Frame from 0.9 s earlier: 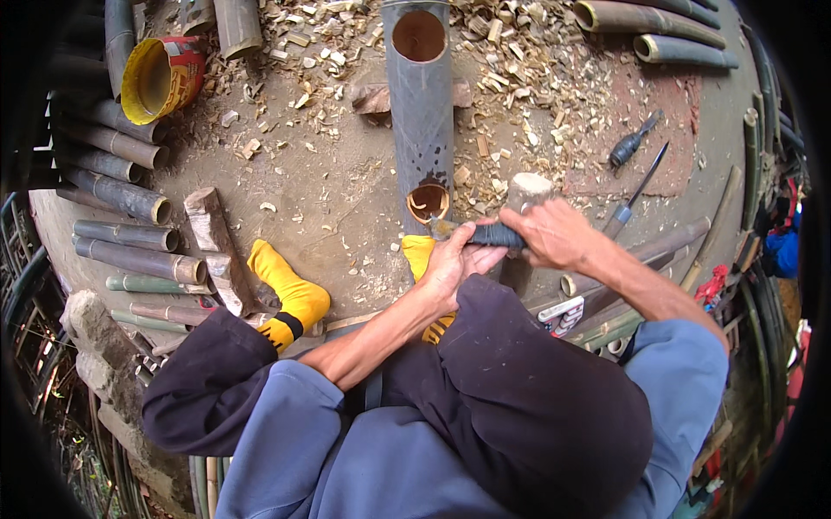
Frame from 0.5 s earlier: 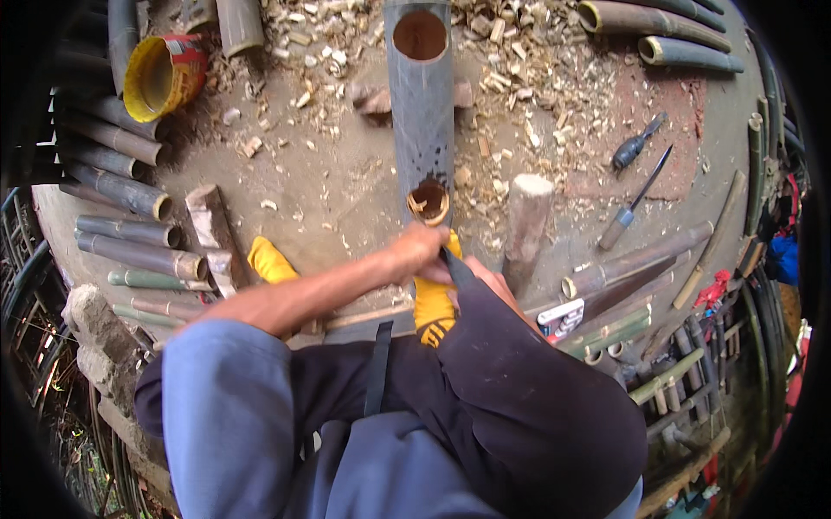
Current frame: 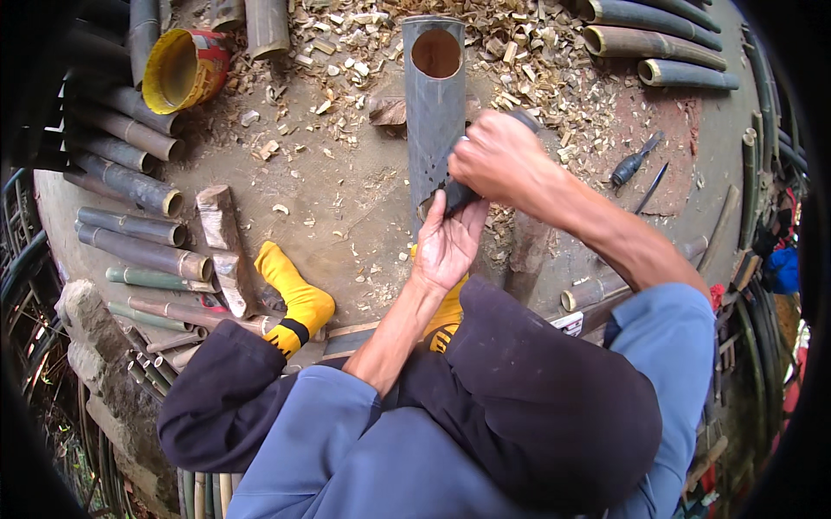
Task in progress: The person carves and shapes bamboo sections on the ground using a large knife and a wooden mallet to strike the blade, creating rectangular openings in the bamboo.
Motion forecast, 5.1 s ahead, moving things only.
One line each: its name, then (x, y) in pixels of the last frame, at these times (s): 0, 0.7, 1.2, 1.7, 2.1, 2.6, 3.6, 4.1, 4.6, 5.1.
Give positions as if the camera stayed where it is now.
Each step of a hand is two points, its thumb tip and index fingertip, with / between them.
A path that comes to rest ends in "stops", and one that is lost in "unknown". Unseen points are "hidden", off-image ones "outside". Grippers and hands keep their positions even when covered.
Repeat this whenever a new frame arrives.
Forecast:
large knife with dark wrapped handle: (461, 191) (369, 263) (376, 284) (366, 275) (367, 233) (393, 291) (387, 190) (421, 303) (362, 214) (361, 243)
left hand: (443, 193)/(468, 180) (338, 284)/(339, 248) (371, 304)/(365, 285) (354, 292)/(351, 273) (326, 243)/(328, 230) (395, 306)/(386, 291) (338, 174)/(344, 169) (423, 317)/(411, 307) (332, 221)/(332, 209) (359, 276)/(345, 270)
right hand: (487, 180)/(486, 171) (388, 266)/(378, 237) (400, 283)/(381, 265) (392, 276)/(370, 262) (373, 253)/(366, 226) (402, 279)/(394, 276) (391, 201)/(390, 178) (424, 289)/(422, 284) (385, 216)/(378, 203) (419, 265)/(427, 212)

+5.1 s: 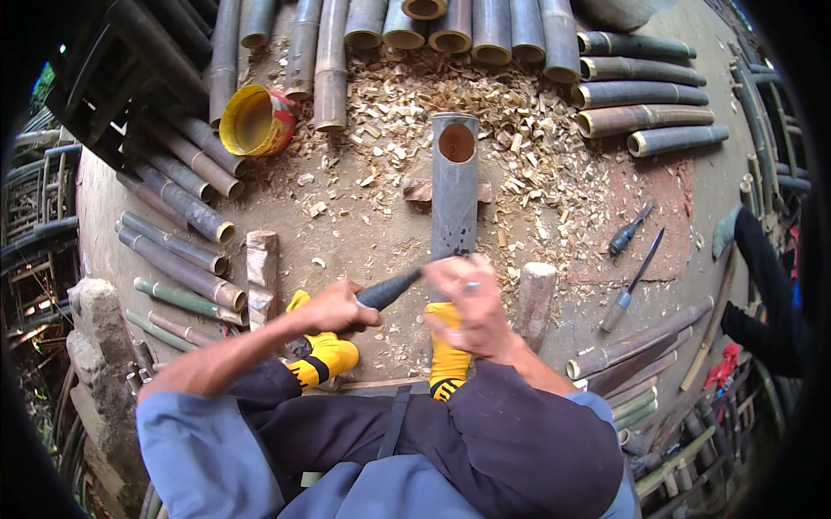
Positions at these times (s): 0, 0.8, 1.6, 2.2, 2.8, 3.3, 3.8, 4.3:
large knife with dark wrapped handle: (390, 291) (498, 304) (491, 283) (503, 301) (492, 313) (495, 287) (506, 304) (393, 298)
left hand: (385, 317)/(372, 313) (501, 304)/(500, 303) (477, 269)/(495, 274) (490, 289)/(505, 296) (483, 300)/(497, 313) (492, 275)/(503, 276) (515, 335)/(520, 323) (368, 310)/(369, 282)
right hand: (436, 309)/(445, 262) (514, 329)/(509, 294) (521, 297)/(511, 270) (516, 315)/(493, 292) (513, 333)/(485, 303) (522, 291)/(500, 264) (511, 324)/(507, 316) (407, 308)/(399, 283)

